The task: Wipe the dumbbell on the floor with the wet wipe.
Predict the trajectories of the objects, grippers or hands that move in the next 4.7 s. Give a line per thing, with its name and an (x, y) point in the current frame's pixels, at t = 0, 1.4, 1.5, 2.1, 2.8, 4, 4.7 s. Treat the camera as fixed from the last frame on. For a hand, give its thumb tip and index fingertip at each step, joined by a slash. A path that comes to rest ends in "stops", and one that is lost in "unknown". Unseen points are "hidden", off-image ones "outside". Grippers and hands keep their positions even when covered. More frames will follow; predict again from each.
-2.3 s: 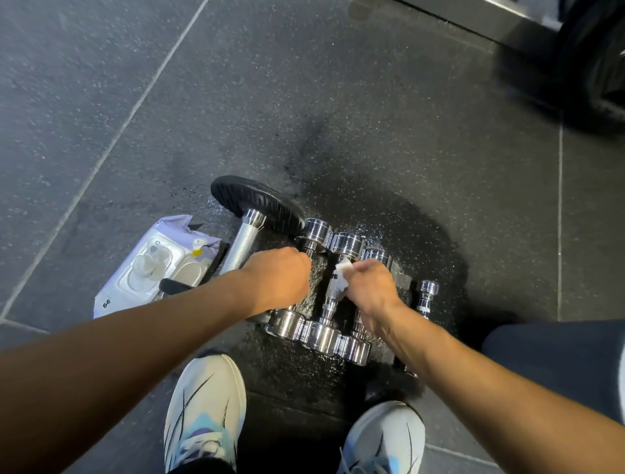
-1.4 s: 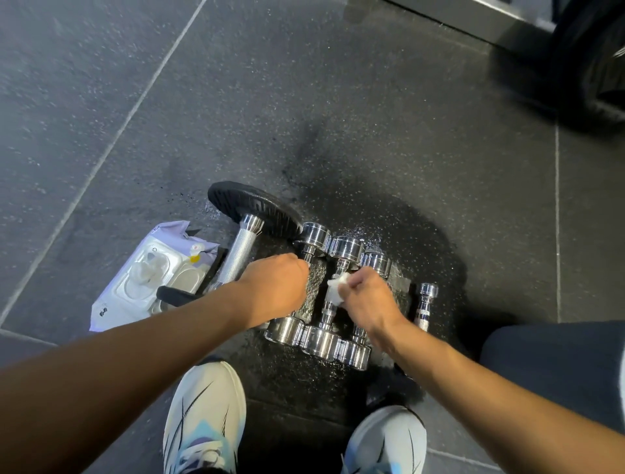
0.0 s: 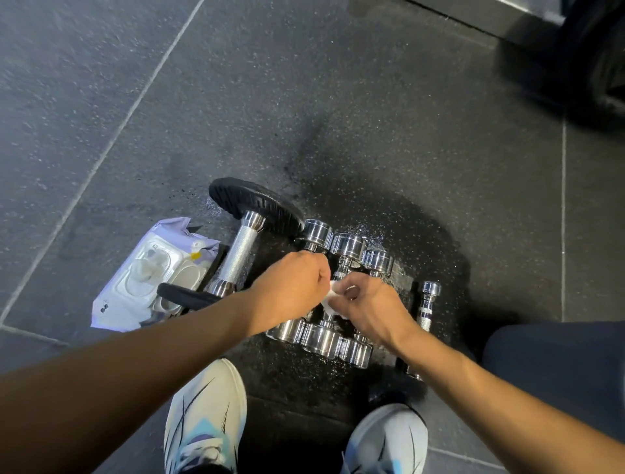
white wet wipe: (331, 298) (377, 296) (371, 316) (364, 320) (380, 309) (297, 285) (302, 268)
left hand: (319, 272)/(323, 280) (326, 303)/(326, 300) (326, 303)/(322, 305) (326, 304)/(326, 302) (321, 300)/(318, 305) (277, 276)/(276, 281) (285, 271)/(282, 275)
right hand: (331, 296)/(336, 296) (386, 285)/(379, 289) (377, 300)/(376, 307) (364, 308)/(369, 307) (383, 294)/(385, 295) (299, 290)/(309, 273) (302, 269)/(311, 270)

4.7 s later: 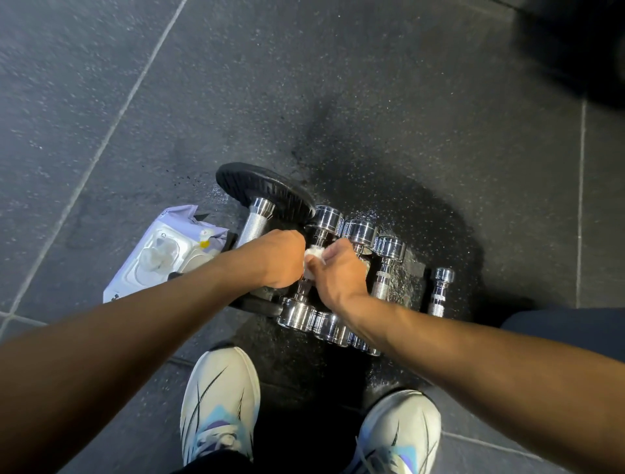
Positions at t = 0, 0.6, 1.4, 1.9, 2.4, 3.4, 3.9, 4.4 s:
white wet wipe: (313, 256) (305, 285) (309, 265) (310, 259) (320, 243) (319, 255) (318, 255) (317, 248)
left hand: (296, 259)/(293, 263) (291, 263)/(292, 268) (281, 258)/(286, 267) (284, 256)/(287, 261) (301, 253)/(312, 233) (314, 242)/(310, 245) (324, 246)/(309, 242) (321, 242)/(307, 240)
right hand: (314, 257)/(323, 257) (305, 272)/(315, 278) (321, 275)/(306, 266) (330, 301)/(304, 286) (330, 285)/(314, 272) (385, 287)/(387, 295) (382, 284)/(387, 289) (380, 280)/(387, 276)

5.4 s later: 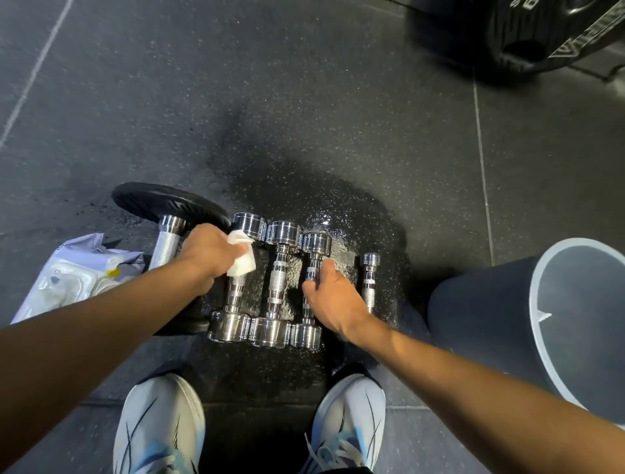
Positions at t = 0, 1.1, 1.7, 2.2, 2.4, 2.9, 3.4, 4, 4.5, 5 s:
white wet wipe: (241, 254) (247, 270) (256, 288) (249, 251) (253, 279) (246, 248) (243, 270) (245, 267) (240, 248) (244, 251)
left hand: (246, 246)/(232, 248) (242, 266)/(223, 251) (225, 292)/(234, 281) (240, 249)/(230, 247) (233, 272)/(235, 269) (245, 248)/(227, 247) (250, 272)/(228, 265) (252, 277)/(228, 269) (247, 251)/(229, 255) (226, 287)/(250, 248)
right hand: (297, 290)/(318, 290) (325, 289)/(324, 294) (325, 286)/(320, 291) (322, 286)/(323, 293) (325, 286)/(323, 291) (326, 285)/(322, 291) (330, 290)/(325, 291) (331, 293)/(324, 293) (309, 291)/(309, 286) (322, 288)/(322, 292)

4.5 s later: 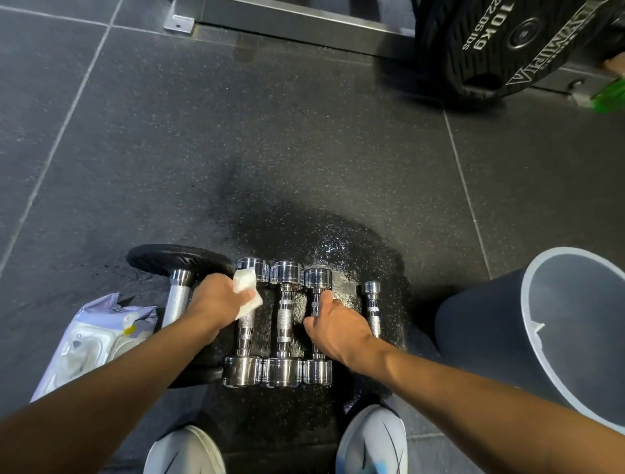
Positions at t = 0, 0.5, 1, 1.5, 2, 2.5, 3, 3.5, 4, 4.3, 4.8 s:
white wet wipe: (246, 291) (250, 294) (243, 319) (265, 269) (250, 266) (285, 286) (296, 286) (294, 269) (280, 257) (281, 276) (270, 302)
small chrome dumbbell: (374, 324) (374, 324) (374, 324) (374, 324) (374, 324) (373, 328) (345, 298) (311, 290) (310, 289) (303, 283) (293, 296)
left hand: (253, 294)/(237, 300) (236, 331)/(256, 291) (249, 346)/(264, 341) (252, 306)/(269, 265) (239, 303)/(250, 275) (271, 289)/(275, 295) (280, 266)/(304, 266) (284, 258)/(308, 265) (265, 261)/(280, 237) (268, 260)/(309, 261) (290, 273)/(295, 277)
right hand: (316, 326)/(315, 320) (328, 321)/(329, 325) (333, 319)/(330, 326) (337, 320)/(331, 324) (326, 307)/(339, 307) (362, 320)/(385, 329) (334, 293)/(363, 305) (302, 281)/(327, 301) (303, 277)/(320, 298) (289, 269)/(314, 293) (281, 291)/(308, 305)

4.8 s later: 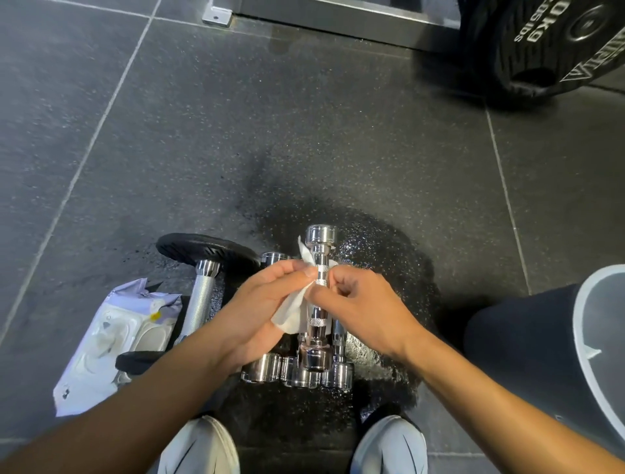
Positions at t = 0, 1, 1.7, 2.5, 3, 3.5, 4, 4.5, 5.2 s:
white wet wipe: (295, 301) (292, 298) (279, 289) (274, 273) (276, 273) (279, 272) (266, 232) (255, 239) (249, 255)
small chrome dumbbell: (318, 296) (284, 298) (269, 277) (263, 277) (262, 275) (267, 276) (282, 279) (277, 287) (289, 285)
left hand: (317, 272)/(322, 276) (297, 251)/(310, 277) (292, 238)/(276, 264) (277, 236)/(262, 253) (278, 230)/(264, 247) (282, 233)/(274, 246) (261, 186)/(264, 210) (274, 216)/(252, 254) (255, 197)/(253, 244)
right hand: (307, 290)/(334, 307) (323, 297)/(304, 317) (304, 307)/(275, 334) (278, 330)/(304, 342) (279, 331)/(297, 340) (287, 329)/(306, 341) (316, 319)/(319, 364) (312, 335)/(330, 364) (324, 326)/(342, 333)

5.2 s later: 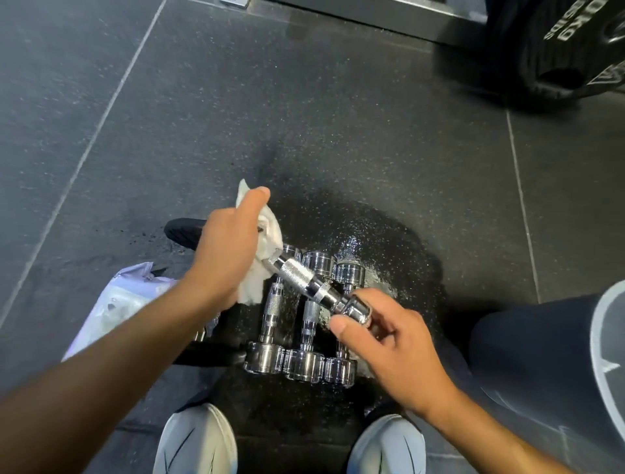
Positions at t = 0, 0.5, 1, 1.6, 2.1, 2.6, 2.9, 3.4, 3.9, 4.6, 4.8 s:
white wet wipe: (260, 244) (288, 237) (313, 253) (300, 246) (272, 252) (283, 236) (302, 227) (328, 292) (325, 297) (321, 267) (320, 274)
small chrome dumbbell: (301, 278) (292, 268) (308, 242) (304, 240) (278, 267) (280, 241) (300, 227) (345, 270) (373, 268) (383, 256) (387, 258)
left hand: (270, 186)/(265, 233) (268, 182)/(276, 235) (336, 226)/(332, 225) (278, 242)/(313, 236) (282, 220)/(271, 231) (295, 215)/(277, 226) (326, 215)/(319, 246) (341, 305)/(338, 299) (351, 278)/(368, 294) (324, 261)/(342, 261) (317, 245)/(341, 253)
right hand: (334, 322)/(351, 330) (323, 308)/(300, 340) (312, 306)/(309, 313) (321, 294)/(324, 323) (303, 315)/(310, 351) (286, 311)/(319, 326) (309, 300)/(315, 323) (340, 240)/(317, 249) (376, 207)/(352, 230) (397, 200)/(390, 241) (409, 203)/(403, 239)

